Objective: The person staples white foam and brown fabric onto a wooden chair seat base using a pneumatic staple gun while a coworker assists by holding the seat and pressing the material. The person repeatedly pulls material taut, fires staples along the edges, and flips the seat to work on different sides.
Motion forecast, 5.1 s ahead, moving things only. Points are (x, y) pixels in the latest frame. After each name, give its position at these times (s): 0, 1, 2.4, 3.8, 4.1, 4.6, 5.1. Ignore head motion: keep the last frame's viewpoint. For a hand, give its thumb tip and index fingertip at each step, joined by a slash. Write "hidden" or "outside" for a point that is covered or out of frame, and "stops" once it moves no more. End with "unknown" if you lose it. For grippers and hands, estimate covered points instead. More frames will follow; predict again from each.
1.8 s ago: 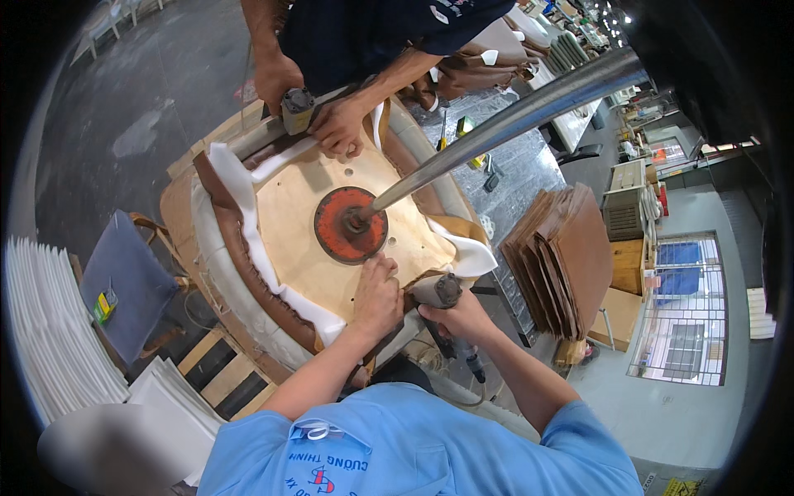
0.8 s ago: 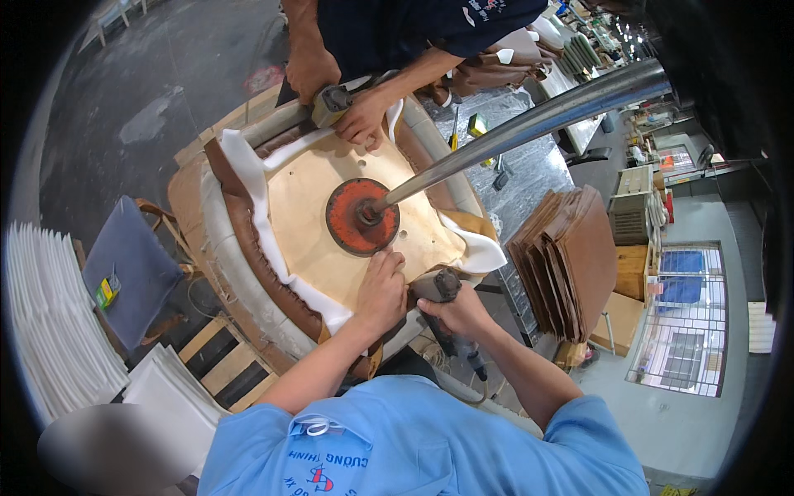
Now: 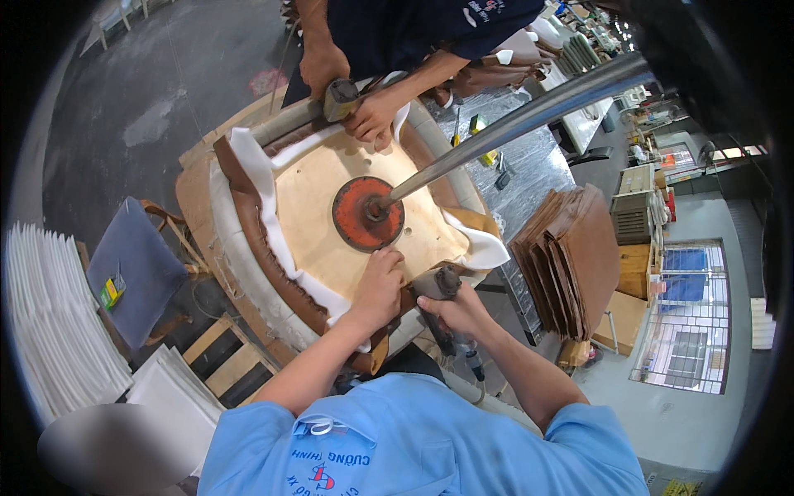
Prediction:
grey pneumatic staple gun: (440, 291) (455, 305) (464, 339) (493, 223) (492, 222) (498, 216) (498, 216)
wooden chair seat with foam and brown leather: (357, 223) (361, 224) (386, 254) (344, 213) (359, 231) (381, 236) (380, 232)
padded swivel seat mold on wooden board: (251, 280) (251, 280) (275, 310) (387, 193) (405, 185) (398, 315) (410, 301)
left hand: (398, 287)/(401, 278) (406, 297)/(401, 282) (422, 369)/(419, 346) (405, 293)/(372, 279) (406, 309)/(378, 298) (433, 346)/(418, 333) (375, 422)/(367, 424)
right hand: (420, 300)/(427, 301) (433, 312)/(438, 311) (448, 351)/(463, 322) (497, 209)/(496, 210) (492, 197)/(499, 194) (433, 247)/(432, 208) (437, 229)/(438, 194)

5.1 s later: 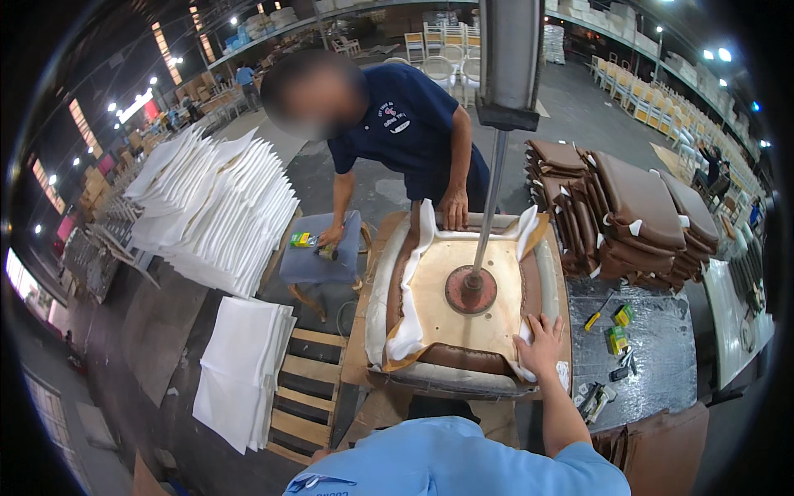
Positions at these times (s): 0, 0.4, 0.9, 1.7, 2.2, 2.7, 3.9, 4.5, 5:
wooden chair seat with foam and brown leather: (466, 294) (468, 296) (467, 291) (474, 297) (655, 188) stops
padded swivel seat mold on wooden board: (459, 376) (450, 378) (445, 378) (445, 378) (445, 378) (445, 378) (483, 301) (494, 302) (500, 303)
brown leather sheet with tan backing: (664, 453) (664, 453) (664, 453) (664, 453) (664, 453) (664, 453) (667, 480) stops
left hand: (348, 443)/(342, 445) (358, 433)/(353, 435) (352, 408)/(352, 407) (403, 413)/(398, 413) (508, 414)/(509, 409) (525, 397)/(534, 369) (520, 391)/(520, 381) (524, 394)/(527, 385) (524, 393)/(524, 387)
right hand: (516, 339)/(531, 315) (516, 340)/(532, 319) (520, 340)/(534, 322) (559, 333)/(542, 324) (529, 368)/(530, 342) (594, 400)/(591, 403) (672, 433)/(671, 440) (675, 435)/(681, 431) (674, 440)/(680, 436)

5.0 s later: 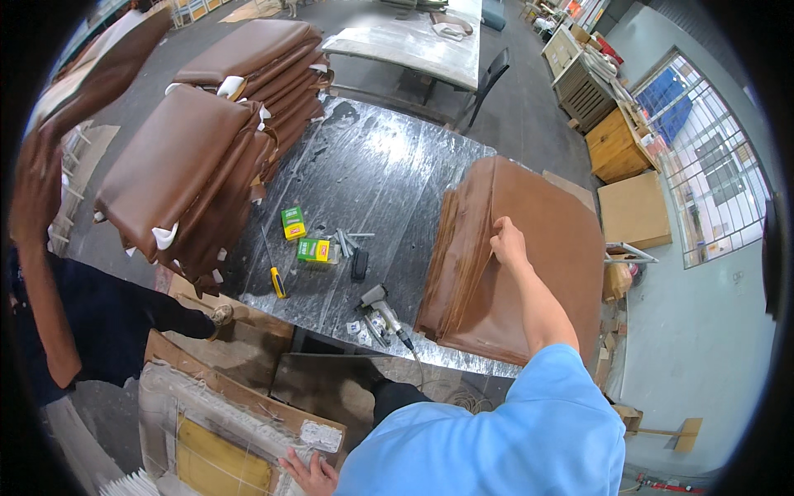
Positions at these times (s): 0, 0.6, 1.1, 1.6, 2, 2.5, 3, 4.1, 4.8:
padded swivel seat mold on wooden board: (223, 459) (218, 483) (221, 490) (222, 489) (220, 490) outside stops
brown leather sheet with tan backing: (546, 254) (526, 242) (549, 236) (575, 245) outside outside outside outside (224, 486)
left hand: (322, 455)/(315, 450) (311, 453)/(283, 443) (326, 476)/(299, 469) (327, 492)/(305, 487) outside outside outside unknown
right hand: (493, 237)/(494, 224) (527, 224)/(528, 226) (573, 188)/(572, 187) (678, 177)/(661, 166) unknown

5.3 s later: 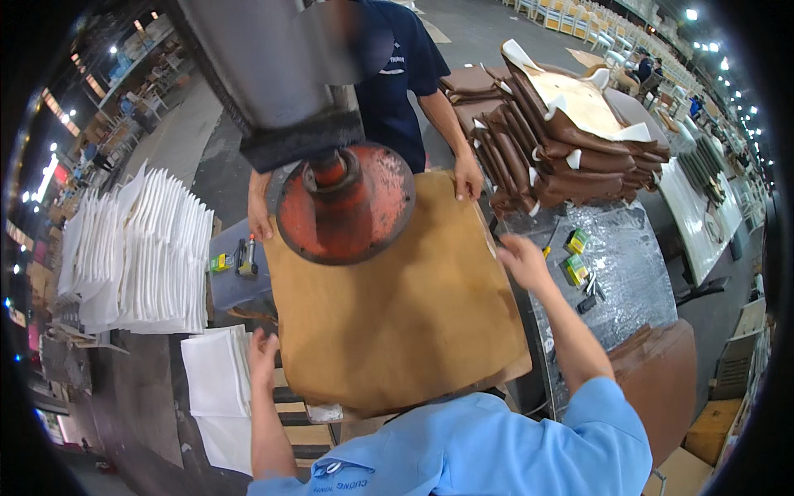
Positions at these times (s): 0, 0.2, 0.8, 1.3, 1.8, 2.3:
left hand: (275, 327)/(265, 319) (292, 367)/(293, 366) (299, 368)/(301, 368) (409, 382)/(411, 370) (486, 364)/(489, 356) (442, 418)/(437, 415)
right hand: (498, 249)/(502, 238) (510, 314)/(516, 311) (512, 321)/(523, 319) (543, 343)/(549, 338) (563, 353)/(562, 353) (493, 314)/(488, 295)

